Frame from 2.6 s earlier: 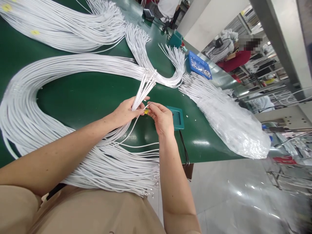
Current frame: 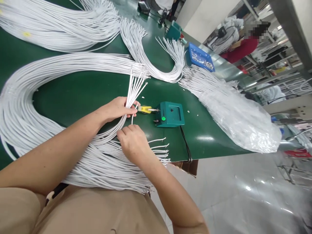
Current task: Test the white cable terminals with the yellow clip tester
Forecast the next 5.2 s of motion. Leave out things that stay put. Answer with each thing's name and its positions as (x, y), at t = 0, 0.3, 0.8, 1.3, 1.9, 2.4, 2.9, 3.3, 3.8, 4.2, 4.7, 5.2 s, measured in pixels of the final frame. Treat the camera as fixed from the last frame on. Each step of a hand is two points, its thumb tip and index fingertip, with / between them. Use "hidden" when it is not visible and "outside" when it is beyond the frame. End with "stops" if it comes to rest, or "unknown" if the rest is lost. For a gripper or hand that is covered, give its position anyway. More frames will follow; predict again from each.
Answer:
bunch of white cables: (130, 101) (133, 102) (135, 99) (131, 96) (132, 97) (135, 101) (131, 100) (132, 101) (132, 101) (130, 101) (136, 101) (129, 96)
white cable with terminal: (132, 124) (137, 148) hidden hidden hidden hidden hidden hidden hidden hidden hidden hidden
white cable with terminal: hidden hidden (141, 109) (136, 112) (137, 113) (138, 116) (134, 118) (134, 119) (134, 120) (135, 123) hidden hidden
white cable with terminal: hidden hidden hidden hidden hidden hidden hidden hidden hidden hidden (149, 106) (137, 114)
left hand: (139, 112)/(139, 106) (143, 106)/(142, 107) (146, 113)/(139, 110) (142, 107)/(135, 105) (142, 107)/(135, 107) (144, 108)/(145, 104) (142, 110)/(142, 102) (138, 113)/(138, 105) (136, 114)/(137, 106) (140, 114)/(139, 110) (145, 115)/(141, 110) (143, 109)/(134, 103)
right hand: (122, 136)/(120, 138) (126, 154)/(122, 150) (148, 94)/(150, 100) (143, 99)/(140, 100) (148, 93)/(143, 100) (147, 101)/(143, 106) (151, 109)/(149, 110) (152, 108)/(149, 109) (147, 108)/(145, 110) (125, 139)/(123, 141) (149, 99)/(148, 105) (144, 104)/(143, 107)

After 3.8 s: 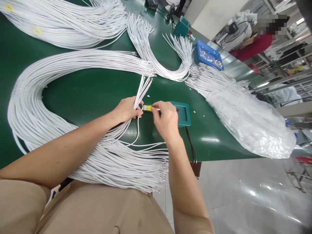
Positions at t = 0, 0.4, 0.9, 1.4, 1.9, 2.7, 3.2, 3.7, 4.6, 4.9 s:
white cable with terminal: hidden hidden (155, 106) (143, 114) (142, 115) (142, 115) (142, 117) (140, 119) (138, 119) (140, 123)
left hand: (142, 113)/(142, 105) (146, 113)/(145, 109) (151, 114)/(146, 109) (149, 109)/(140, 102) (148, 109)/(142, 104) (148, 109)/(143, 105) (148, 109)/(151, 104) (145, 111)/(146, 103) (141, 112)/(142, 105) (145, 112)/(144, 108)
right hand: (153, 108)/(151, 109) (129, 138)/(128, 140) (156, 99)/(154, 104) (151, 104)/(149, 107) (150, 101)/(148, 105) (152, 103)/(151, 107) (151, 105)/(147, 111) (157, 109)/(155, 110) (147, 114)/(146, 116) (130, 138)/(128, 141)

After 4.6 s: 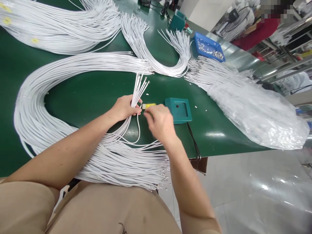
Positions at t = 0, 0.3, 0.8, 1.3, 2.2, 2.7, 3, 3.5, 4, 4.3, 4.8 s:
white cable with terminal: hidden hidden (148, 102) (142, 114) (142, 114) (143, 115) (142, 115) (141, 117) (140, 118) (140, 119) (137, 117)
left hand: (140, 111)/(141, 104) (144, 111)/(143, 107) (149, 112)/(146, 105) (149, 109)/(141, 105) (147, 106)/(140, 106) (147, 106)/(140, 107) (149, 108)/(141, 106) (146, 108)/(148, 100) (144, 111)/(142, 103) (144, 111)/(142, 104) (141, 110)/(141, 102)
right hand: (146, 112)/(145, 114) (131, 137)/(130, 140) (153, 103)/(152, 105) (160, 85)/(159, 92) (148, 98)/(149, 101) (150, 93)/(147, 99) (150, 97)/(149, 100) (152, 105)/(148, 104) (154, 109)/(152, 106) (154, 108)/(152, 107) (135, 125)/(134, 126)

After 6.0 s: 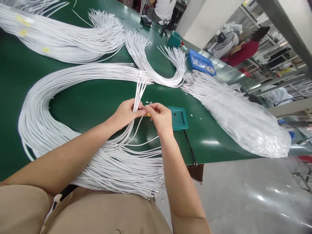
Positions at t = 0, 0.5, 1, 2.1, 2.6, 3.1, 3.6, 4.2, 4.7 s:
left hand: (148, 112)/(140, 110) (147, 112)/(141, 111) (146, 113)/(140, 112) (147, 112)/(141, 112) (146, 112)/(141, 112) (148, 114)/(151, 103) (149, 115)/(153, 101) (150, 115)/(154, 108) (149, 115)/(152, 107)
right hand: (144, 105)/(147, 108) (151, 103)/(148, 105) (152, 100)/(150, 107) (152, 106)/(152, 106) (156, 103)/(153, 105) (150, 109)/(148, 110) (151, 110)/(147, 105) (150, 113)/(152, 116) (151, 111)/(149, 114)

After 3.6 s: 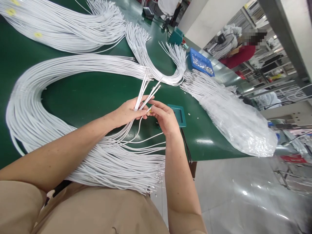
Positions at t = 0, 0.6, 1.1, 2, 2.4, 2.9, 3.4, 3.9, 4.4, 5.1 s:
white cable with terminal: (141, 119) (142, 120) (142, 120) (139, 120) (138, 122) (138, 123) (136, 120) (140, 151) hidden hidden
white cable with terminal: hidden hidden hidden hidden hidden hidden hidden hidden (147, 106) (142, 115)
left hand: (149, 111)/(154, 98) (151, 112)/(155, 105) (149, 111)/(153, 104) (145, 113)/(145, 104) (143, 115)/(142, 106) (141, 116)/(141, 109) (141, 114)/(142, 106) (148, 109)/(147, 108) (151, 110)/(148, 110) (147, 111)/(142, 108)
right hand: (152, 106)/(148, 101) (151, 109)/(153, 113) (152, 107)/(149, 111) (152, 110)/(151, 108) (153, 112)/(151, 113) (154, 111)/(151, 111) (132, 130)/(130, 131) (131, 155)/(128, 154) (150, 97)/(152, 105) (152, 97)/(154, 100)

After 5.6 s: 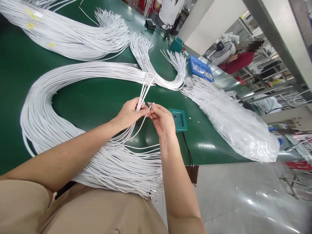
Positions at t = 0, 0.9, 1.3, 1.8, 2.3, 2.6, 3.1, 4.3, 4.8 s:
bunch of white cables: (140, 103) (141, 105) (141, 107) (141, 107) (138, 107) (138, 107) (137, 108) (146, 111) (142, 106)
white cable with terminal: (145, 118) (145, 119) (146, 120) (145, 122) (142, 124) (141, 124) (140, 125) hidden hidden
left hand: (149, 110)/(144, 109) (150, 112)/(148, 108) (151, 112)/(154, 105) (150, 114)/(153, 106) (147, 118)/(146, 110) (144, 117)/(144, 110) (143, 118)/(143, 111) (151, 122)/(152, 116) (151, 117)/(146, 112)
right hand: (152, 104)/(150, 105) (156, 104)/(153, 106) (155, 108)/(152, 113) (153, 108)/(149, 112) (156, 115)/(153, 116) (158, 115)/(154, 117) (155, 114)/(152, 115) (148, 110)/(149, 115) (164, 101)/(157, 106)

